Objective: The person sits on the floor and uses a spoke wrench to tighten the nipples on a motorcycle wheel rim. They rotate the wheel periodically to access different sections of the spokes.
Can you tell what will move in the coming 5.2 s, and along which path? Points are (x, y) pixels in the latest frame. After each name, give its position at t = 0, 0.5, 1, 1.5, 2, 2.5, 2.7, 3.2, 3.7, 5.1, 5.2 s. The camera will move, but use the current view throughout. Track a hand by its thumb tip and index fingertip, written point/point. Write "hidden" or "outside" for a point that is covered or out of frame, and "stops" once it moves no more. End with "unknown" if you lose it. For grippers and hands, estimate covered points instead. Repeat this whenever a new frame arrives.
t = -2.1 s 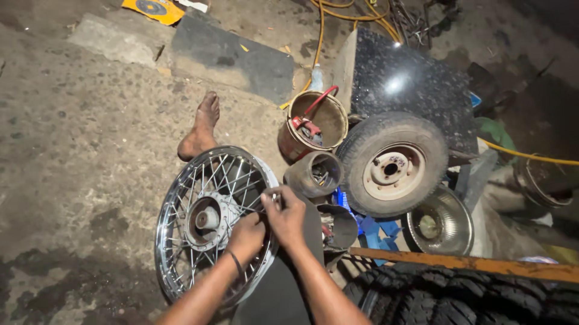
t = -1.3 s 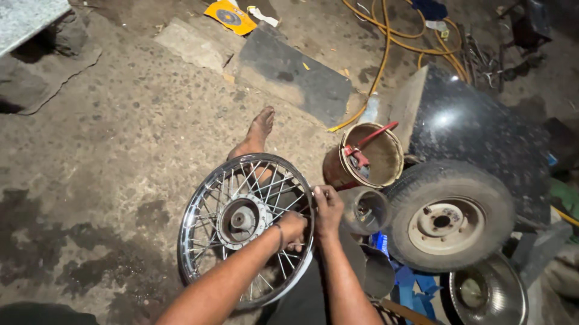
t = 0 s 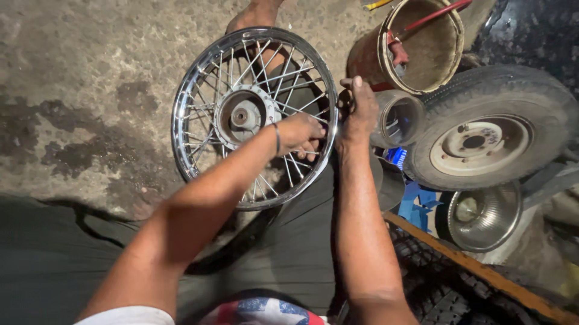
chrome spoked motorcycle wheel: (254, 117) (259, 120) (263, 122) (265, 123) (266, 123) (268, 123) (269, 123) (270, 123) (270, 123) (227, 144) (216, 146)
small metal spoke wrench: hidden hidden hidden hidden hidden hidden hidden hidden hidden (321, 104) (294, 115)
left hand: (329, 131)/(329, 141) (327, 132)/(325, 141) (331, 134)/(326, 132) (320, 158)/(320, 153) (319, 161)/(323, 152) (323, 158)/(325, 152) (324, 160)/(326, 154) (326, 160)/(325, 154) (326, 161)/(327, 154) (194, 123)/(211, 133) (177, 128)/(200, 133)
right hand: (359, 81)/(342, 84) (359, 81)/(344, 86) (359, 83)/(345, 89) (361, 84)/(348, 90) (359, 84)/(348, 89) (359, 83)/(350, 88) (360, 84)/(351, 87) (361, 84)/(351, 87) (362, 83)/(352, 87) (299, 98)/(303, 92) (274, 117)/(277, 107)

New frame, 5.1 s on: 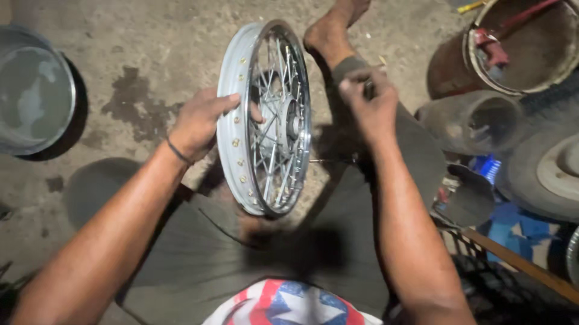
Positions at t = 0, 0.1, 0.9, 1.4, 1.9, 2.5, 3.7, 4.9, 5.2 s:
chrome spoked motorcycle wheel: (266, 118) (257, 120) (250, 118) (252, 118) (254, 118) (254, 118) (256, 117) (280, 134) (284, 132)
small metal spoke wrench: (369, 89) (340, 100) (216, 130) (220, 126) (229, 124) (235, 123) (235, 121) hidden hidden
left hand: (238, 95)/(254, 108) (225, 99)/(245, 108) (192, 101)/(220, 102) (197, 105)/(222, 107) (201, 100)/(224, 100) (210, 100)/(235, 104) (210, 97)/(232, 102) (263, 117)/(261, 104) (273, 114)/(273, 103)
right hand: (345, 83)/(350, 77) (319, 102)/(323, 92) (210, 134)/(208, 122) (217, 133)/(210, 122) (224, 132)/(222, 121) (226, 132)/(223, 123) (230, 128)/(226, 112) (269, 116)/(261, 105) (281, 106)/(274, 96)

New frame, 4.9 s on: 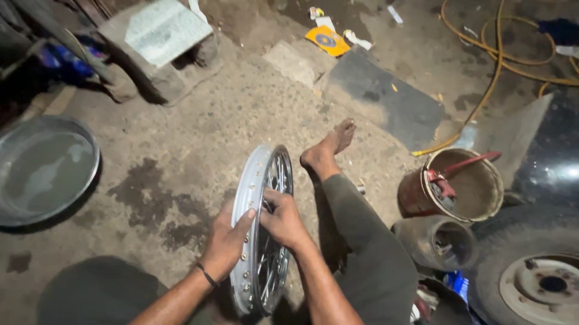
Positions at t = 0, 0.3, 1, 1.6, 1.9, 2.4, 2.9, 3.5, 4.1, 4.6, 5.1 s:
chrome spoked motorcycle wheel: (263, 229) (267, 228) (325, 244) (336, 252) (337, 256) (338, 258) (338, 256) (338, 258) (339, 258) (340, 257) (342, 253)
left hand: (251, 212)/(251, 201) (260, 210)/(261, 201) (357, 226)/(358, 232) (389, 259)/(390, 263) (392, 261)/(389, 264) (389, 273)/(392, 270) (392, 269)/(392, 272) (390, 268)/(392, 273) (391, 272)/(395, 275) stops
right hand: (256, 211)/(251, 201) (267, 205)/(263, 196) (378, 208)/(380, 206) (402, 274)/(409, 266) (400, 276)/(406, 273) (401, 279)/(407, 274) (401, 281)/(407, 276) (401, 280)/(406, 275) (402, 282)/(409, 273) (402, 281)/(406, 275) (404, 285)/(410, 279)

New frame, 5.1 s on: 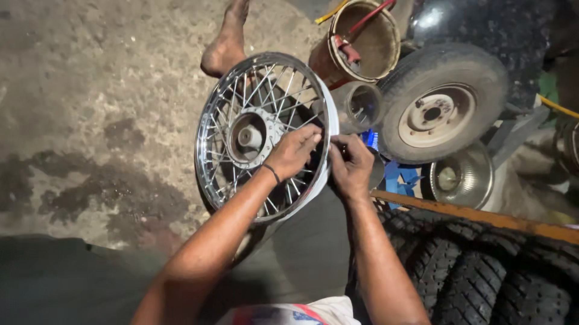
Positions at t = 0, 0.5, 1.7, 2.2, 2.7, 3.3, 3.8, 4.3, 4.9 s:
left hand: (319, 142)/(322, 138) (318, 143)/(322, 139) (316, 147)/(316, 156) (326, 148)/(324, 158) (317, 148)/(318, 158) (317, 152)/(316, 165) (327, 153)/(331, 161) (323, 149)/(327, 160) (325, 149)/(325, 163)
right hand: (332, 146)/(336, 138) (333, 145)/(337, 140) (325, 162)/(333, 157) (328, 162)/(335, 154) (325, 164)/(332, 156) (325, 165)/(333, 156) (331, 165)/(337, 154) (332, 161)/(339, 157) (330, 153)/(344, 137)

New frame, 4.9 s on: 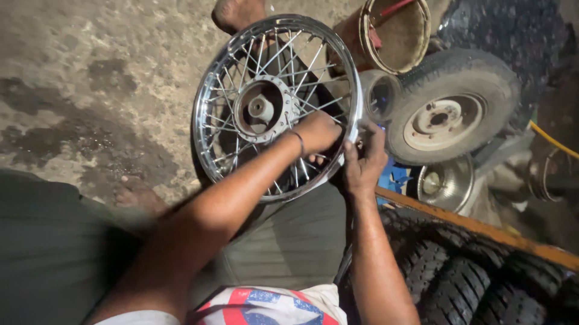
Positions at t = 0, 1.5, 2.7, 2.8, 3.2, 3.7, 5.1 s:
chrome spoked motorcycle wheel: (276, 108) (246, 108) (248, 107) (249, 105) (248, 107) (249, 107) (148, 99)
left hand: (334, 131)/(330, 146) (305, 146)/(306, 145) (298, 154)/(301, 143) (307, 148)/(304, 146) (296, 153)/(301, 139) (294, 154)/(301, 137) (32, 82)/(60, 71)
right hand: (346, 137)/(363, 122) (357, 124)/(357, 125) (357, 124)/(357, 125) (357, 124)/(357, 124) (357, 124)/(357, 125) (358, 124)/(357, 124) (101, 139)/(82, 116)

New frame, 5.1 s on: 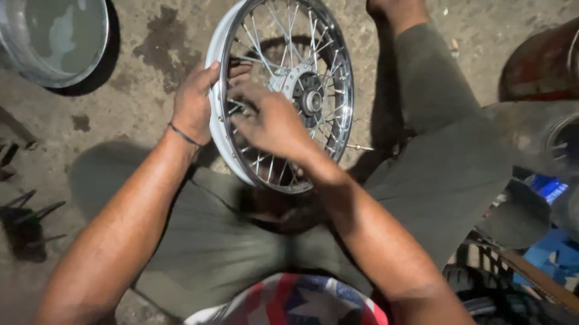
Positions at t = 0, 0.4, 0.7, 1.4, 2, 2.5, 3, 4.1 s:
chrome spoked motorcycle wheel: (282, 91) (280, 88) (279, 88) (280, 89) (280, 89) (281, 91) (386, 108) (416, 127)
small metal spoke wrench: hidden (241, 98) (246, 101) (249, 96) (246, 98) (276, 100) hidden hidden
left hand: (214, 65)/(233, 60) (222, 64)/(233, 57) (221, 64)/(237, 57) (218, 60)/(235, 58) (220, 57)/(240, 54) (223, 51)/(233, 64) (413, 98)/(393, 93) (483, 164)/(491, 161)
right hand: (239, 116)/(233, 96) (237, 106)/(231, 83) (236, 105)/(234, 84) (240, 102)/(237, 83) (239, 106)/(235, 90) (261, 104)/(269, 97) (441, 76)/(460, 58) (533, 130)/(522, 133)

